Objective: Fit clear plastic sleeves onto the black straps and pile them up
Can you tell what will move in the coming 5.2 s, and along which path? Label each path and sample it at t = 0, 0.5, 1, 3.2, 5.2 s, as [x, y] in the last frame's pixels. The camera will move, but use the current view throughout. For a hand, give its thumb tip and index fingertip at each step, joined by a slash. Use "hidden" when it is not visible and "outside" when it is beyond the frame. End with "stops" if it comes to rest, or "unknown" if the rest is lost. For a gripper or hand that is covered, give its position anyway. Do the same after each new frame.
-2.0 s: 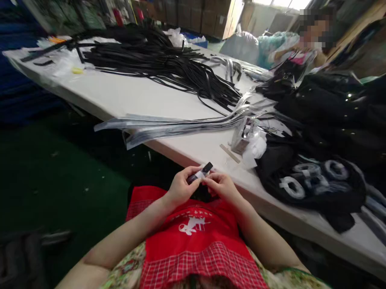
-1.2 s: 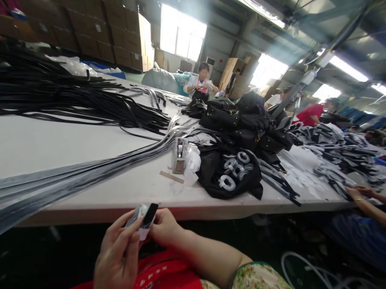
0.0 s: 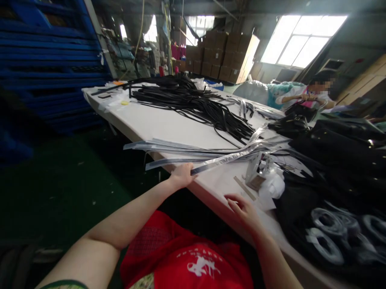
black strap in clear sleeve: [232, 157] [227, 190] [229, 204] [202, 197] [190, 181]
left hand: [197, 175]/[193, 172] [189, 233]/[184, 249] [198, 227]/[193, 246] [207, 197]/[205, 203] [198, 183]/[194, 180]
right hand: [227, 200]/[224, 200] [229, 179]/[222, 184] [192, 219]/[193, 210] unknown

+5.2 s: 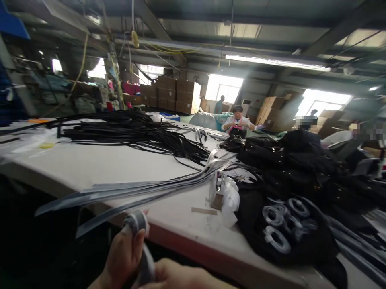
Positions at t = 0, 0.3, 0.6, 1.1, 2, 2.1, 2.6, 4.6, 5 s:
black strap in clear sleeve: [140, 233] [166, 241] [145, 236] [166, 242] [165, 241] [166, 243] outside hidden outside
left hand: [148, 232]/[147, 229] [160, 236]/[152, 268] [134, 212]/[142, 238] [166, 237]/[157, 255] [151, 224]/[166, 235] [152, 228]/[166, 237] [183, 284]/outside unknown
right hand: [142, 288]/outside [169, 246]/[170, 237] [163, 256]/[165, 241] [167, 251]/[165, 264] [169, 243]/[162, 267] [171, 243]/[167, 262] outside [210, 208]/[213, 208] [200, 253]/[201, 256]

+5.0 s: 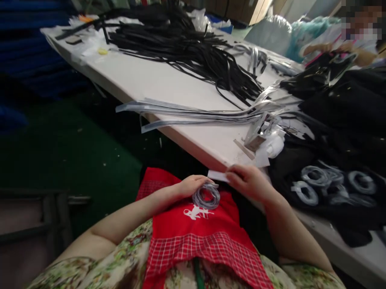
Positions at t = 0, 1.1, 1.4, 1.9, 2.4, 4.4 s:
black strap in clear sleeve: [207, 197] [213, 200] [213, 199] [213, 189] [212, 188] [225, 170]
small white wrapping strip: [218, 176] [217, 186] [216, 186] [214, 192] [215, 182] [212, 165]
left hand: [210, 180]/[214, 185] [217, 191]/[218, 195] [215, 190]/[213, 197] [214, 191]/[214, 196] [216, 175]/[214, 180] [216, 169]/[217, 164]
right hand: [229, 171]/[228, 173] [216, 175]/[216, 184] [212, 184]/[210, 186] [216, 177]/[215, 183] [219, 171]/[218, 176] [245, 145]/[241, 149]

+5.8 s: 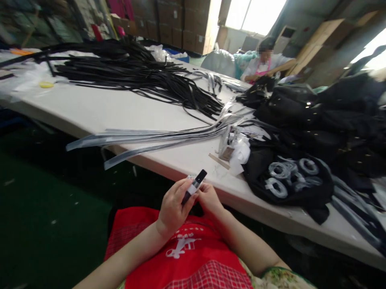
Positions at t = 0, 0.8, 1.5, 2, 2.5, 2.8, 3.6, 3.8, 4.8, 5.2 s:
black strap in clear sleeve: [193, 189] [282, 172] [298, 179] [298, 179] [298, 179] [298, 179] [298, 179] [298, 179] [298, 179] hidden
black strap in clear sleeve: [181, 142] [181, 142] [187, 159] [186, 173] [170, 179] [168, 192] [166, 226] [172, 212] [142, 182] [148, 191]
left hand: [192, 194]/[194, 181] [165, 161]/[165, 155] [192, 193]/[192, 200] [151, 228]/[150, 249] [173, 208]/[171, 224] [176, 212]/[174, 229] [180, 213]/[176, 228] [176, 214]/[168, 233] [150, 181]/[157, 175] [171, 196]/[170, 213]
right hand: [188, 188]/[189, 193] [275, 173]/[279, 167] [184, 170]/[178, 173] [187, 155]/[183, 157] [193, 209]/[198, 210] [180, 205]/[186, 217] [171, 220]/[175, 214] [177, 214]/[178, 206] [152, 222]/[154, 224] unknown

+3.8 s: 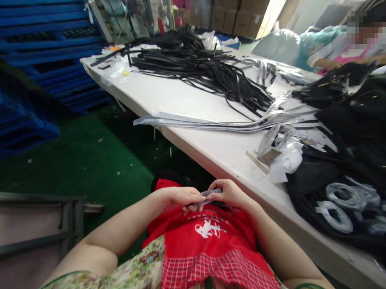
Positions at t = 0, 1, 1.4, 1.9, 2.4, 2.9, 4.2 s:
black strap in clear sleeve: [208, 197] [192, 162] [194, 172] [197, 188] [210, 186] [199, 168] [217, 178]
left hand: [209, 200]/[199, 213] [196, 163]/[199, 159] [212, 182]/[206, 196] [215, 189]/[204, 195] [211, 161]/[217, 194] [205, 160]/[210, 161] [220, 170]/[210, 189]
right hand: [208, 199]/[209, 193] [190, 198]/[189, 201] unknown

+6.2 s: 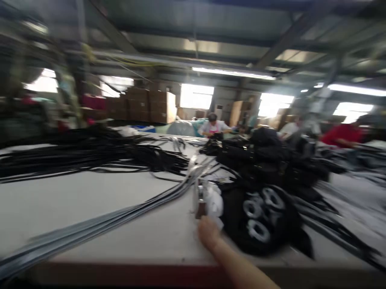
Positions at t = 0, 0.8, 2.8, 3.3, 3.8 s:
right hand: [200, 231]/[197, 233] outside unknown

